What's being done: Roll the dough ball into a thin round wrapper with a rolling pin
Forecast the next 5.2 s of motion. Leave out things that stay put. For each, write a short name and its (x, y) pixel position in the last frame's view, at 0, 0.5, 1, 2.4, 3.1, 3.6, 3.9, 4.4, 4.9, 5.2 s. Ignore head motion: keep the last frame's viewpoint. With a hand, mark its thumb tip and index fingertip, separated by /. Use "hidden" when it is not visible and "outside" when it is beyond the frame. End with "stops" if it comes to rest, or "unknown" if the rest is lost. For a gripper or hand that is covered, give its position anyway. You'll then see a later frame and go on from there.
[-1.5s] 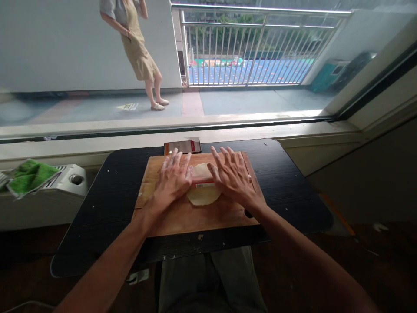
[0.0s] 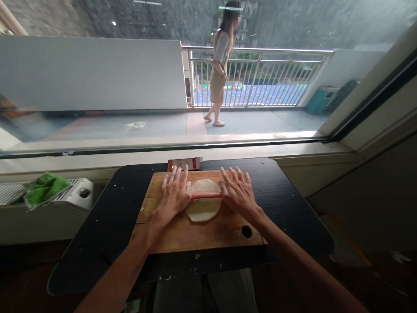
wooden rolling pin with red label: (206, 196) (204, 195) (204, 188) (205, 207) (205, 207) (203, 218) (203, 205) (202, 210) (204, 205) (204, 215)
left hand: (187, 182)/(186, 166) (189, 183)/(185, 170) (187, 173)/(185, 159) (189, 196)/(190, 178) (188, 194)/(187, 173) (187, 210)/(183, 186) (187, 196)/(185, 175) (186, 205)/(185, 186) (187, 195)/(188, 177) (189, 208)/(188, 190)
right hand: (218, 183)/(218, 169) (216, 183)/(217, 169) (212, 169)/(214, 156) (216, 196)/(211, 174) (220, 194)/(218, 172) (219, 206)/(218, 177) (216, 196)/(216, 168) (209, 205)/(215, 184) (212, 184)/(215, 167) (218, 196)/(220, 177)

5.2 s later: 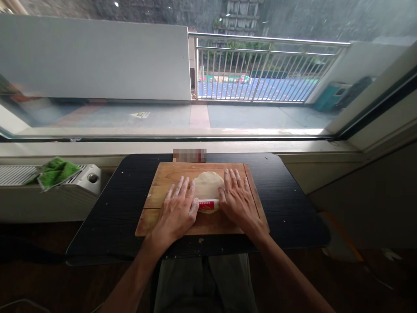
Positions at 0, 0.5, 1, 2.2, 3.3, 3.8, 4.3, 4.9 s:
wooden rolling pin with red label: (208, 204) (207, 197) (207, 210) (207, 200) (206, 194) (207, 186) (207, 196) (207, 183)
left hand: (194, 197)/(193, 180) (190, 178)/(189, 165) (189, 196)/(186, 179) (190, 183)/(191, 165) (192, 175)/(192, 160) (193, 161)/(190, 153) (192, 181)/(190, 165) (194, 156)/(192, 150)
right hand: (222, 187)/(224, 169) (221, 180)/(225, 163) (221, 198)/(223, 177) (219, 183)/(221, 163) (215, 174)/(220, 157) (216, 160)/(220, 149) (215, 188)/(216, 169) (211, 161)/(215, 152)

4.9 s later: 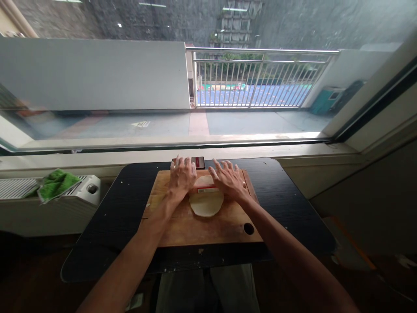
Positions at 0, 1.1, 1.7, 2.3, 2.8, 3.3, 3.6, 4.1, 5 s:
wooden rolling pin with red label: (206, 190) (207, 182) (206, 184) (208, 187) (207, 178) (206, 184) (206, 196) (203, 175) (206, 204)
left hand: (193, 163)/(191, 157) (195, 167)/(191, 159) (197, 170)/(191, 158) (199, 178)/(192, 165) (200, 160)/(193, 147) (200, 173)/(193, 162) (198, 197)/(192, 179) (197, 161)/(190, 152) (195, 216)/(189, 194)
right hand: (209, 168)/(213, 158) (213, 162)/(217, 152) (213, 169)/(215, 155) (210, 177)/(211, 163) (210, 158)/(210, 146) (210, 176)/(211, 162) (213, 199)/(212, 179) (209, 168)/(212, 157) (221, 216)/(220, 193)

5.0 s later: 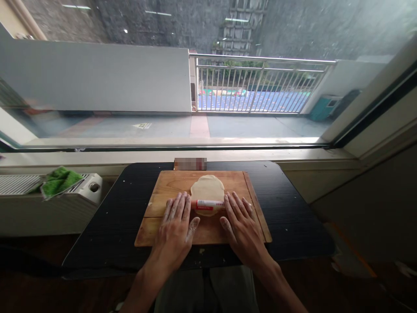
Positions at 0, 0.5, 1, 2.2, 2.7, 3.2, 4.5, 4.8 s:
wooden rolling pin with red label: (208, 205) (209, 190) (209, 206) (208, 203) (207, 184) (209, 207) (207, 188) (208, 200)
left hand: (196, 217)/(191, 194) (196, 180)/(190, 172) (191, 215)/(183, 194) (194, 211)/(192, 191) (199, 171)/(194, 162) (199, 216)/(198, 197) (203, 179)/(201, 170) (204, 204)/(200, 187)
right hand: (222, 217)/(222, 194) (219, 184)/(222, 172) (222, 208)/(223, 191) (220, 205)/(221, 187) (213, 169)/(216, 158) (218, 216)/(218, 195) (213, 180)/(217, 167) (215, 207)/(216, 185)

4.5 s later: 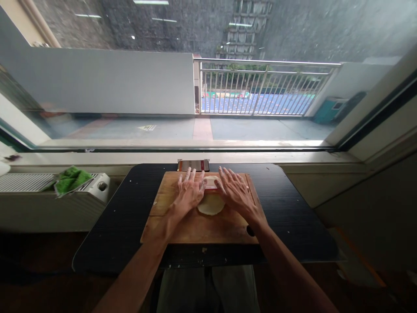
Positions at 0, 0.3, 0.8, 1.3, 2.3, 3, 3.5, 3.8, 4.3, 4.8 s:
wooden rolling pin with red label: (210, 189) (210, 201) (209, 186) (207, 179) (211, 181) (211, 187) (211, 186) (211, 194) (211, 179) (210, 192)
left hand: (206, 180)/(204, 171) (206, 204)/(203, 187) (205, 178)/(201, 167) (202, 169)/(201, 160) (200, 168)/(196, 159) (199, 173)/(197, 159) (201, 174)/(198, 161) (201, 189)/(199, 172) (204, 166)/(200, 152) (203, 187)/(202, 168)
right hand: (216, 181)/(219, 169) (217, 207)/(218, 186) (211, 180)/(214, 166) (210, 167)/(210, 158) (216, 168)/(218, 156) (215, 170)/(218, 158) (214, 169)/(217, 158) (215, 184)/(218, 171) (215, 159)/(216, 149) (214, 182)/(215, 167)

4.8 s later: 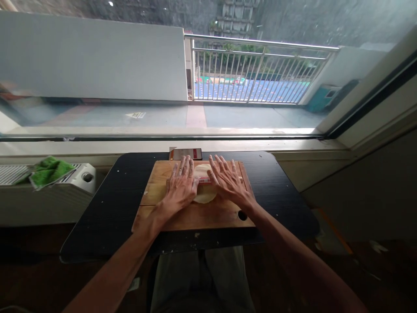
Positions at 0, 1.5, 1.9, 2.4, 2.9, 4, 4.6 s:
wooden rolling pin with red label: (204, 180) (203, 172) (204, 182) (204, 173) (201, 187) (224, 154) (221, 152)
left hand: (197, 175)/(195, 155) (195, 166)/(191, 153) (196, 177)/(191, 164) (197, 163)/(193, 152) (193, 190)/(193, 176) (208, 166)/(202, 166) (212, 174)/(209, 171)
right hand: (208, 170)/(209, 155) (205, 162)/(206, 151) (206, 175)/(207, 161) (204, 162)/(206, 150) (210, 191)/(206, 176) (239, 170)/(235, 161) (234, 169)/(231, 160)

